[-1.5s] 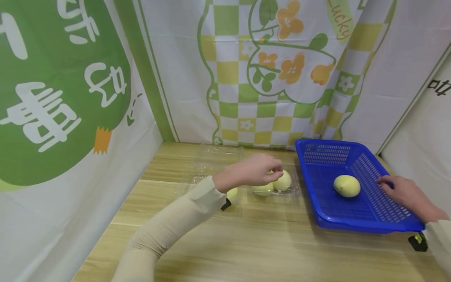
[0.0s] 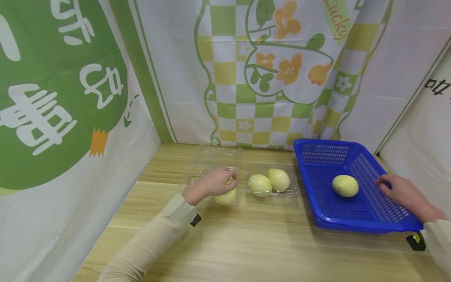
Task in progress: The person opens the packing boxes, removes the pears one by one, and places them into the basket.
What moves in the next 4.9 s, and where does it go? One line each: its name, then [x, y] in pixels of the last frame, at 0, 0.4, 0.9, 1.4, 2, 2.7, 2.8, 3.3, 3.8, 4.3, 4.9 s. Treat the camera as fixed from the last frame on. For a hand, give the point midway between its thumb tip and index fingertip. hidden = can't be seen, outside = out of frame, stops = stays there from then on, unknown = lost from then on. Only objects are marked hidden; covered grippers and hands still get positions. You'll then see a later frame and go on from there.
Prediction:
pale yellow pear: [225, 196] [226, 194] [227, 192] [227, 191] [226, 191] [225, 188] [224, 187] [225, 180] [227, 174] [233, 169] [251, 165]
left hand: [231, 181] [230, 184] [231, 183] [232, 181] [232, 180] [229, 179] [228, 178] [228, 171] [231, 166] [237, 161] [254, 159]

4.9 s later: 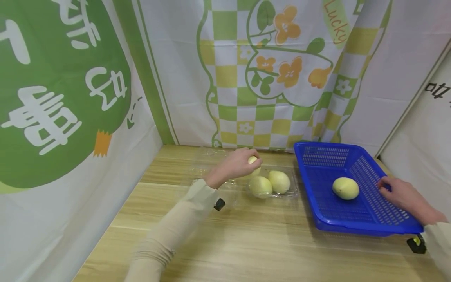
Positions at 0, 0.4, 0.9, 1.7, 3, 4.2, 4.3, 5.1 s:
pale yellow pear: [252, 166] [268, 166] [284, 169] [309, 173] [328, 173] [327, 176] [326, 176] [320, 186]
left hand: [254, 160] [270, 161] [286, 162] [310, 164] [329, 164] [329, 169] [329, 170] [322, 183]

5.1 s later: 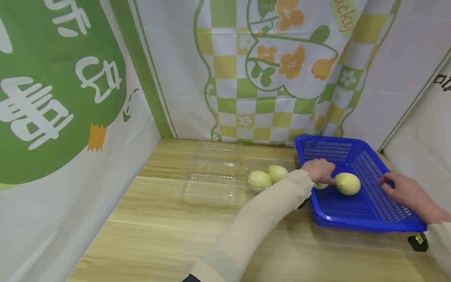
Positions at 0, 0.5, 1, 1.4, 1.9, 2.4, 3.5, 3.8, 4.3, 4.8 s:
right hand: [371, 183] [371, 183] [371, 184] [371, 185] [371, 184] [372, 186] [373, 165] [354, 158] [322, 153] [294, 157]

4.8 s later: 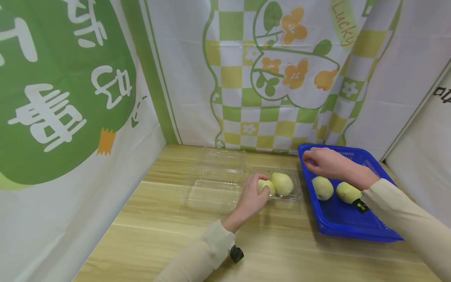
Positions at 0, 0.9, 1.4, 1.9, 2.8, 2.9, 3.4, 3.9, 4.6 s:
left hand: [261, 183] [254, 187] [250, 186] [249, 187] [249, 188] [250, 187] [249, 185] [246, 189] [247, 189]
right hand: [297, 164] [275, 183] [269, 191] [268, 191] [270, 193] [270, 193] [270, 193] [268, 196] [266, 197]

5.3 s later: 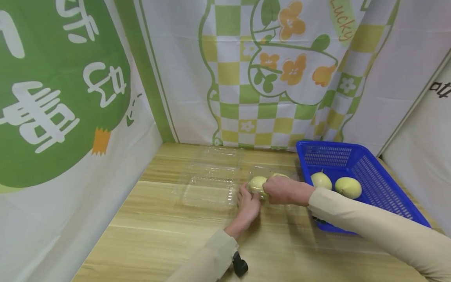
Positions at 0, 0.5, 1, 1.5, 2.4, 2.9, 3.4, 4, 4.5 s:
right hand: [266, 195] [263, 194] [261, 194] [262, 189] [271, 165] [265, 157] [268, 147] [274, 142] [284, 145]

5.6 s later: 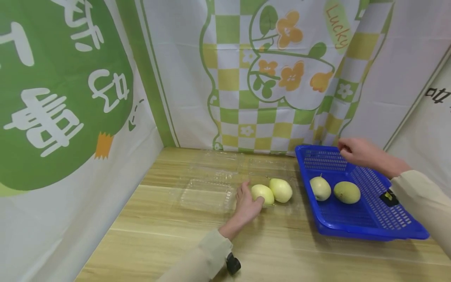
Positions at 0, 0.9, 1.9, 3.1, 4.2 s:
left hand: [249, 189] [259, 185] [264, 189] [268, 189] [269, 190]
right hand: [330, 151] [367, 163] [381, 180] [372, 182] [369, 182]

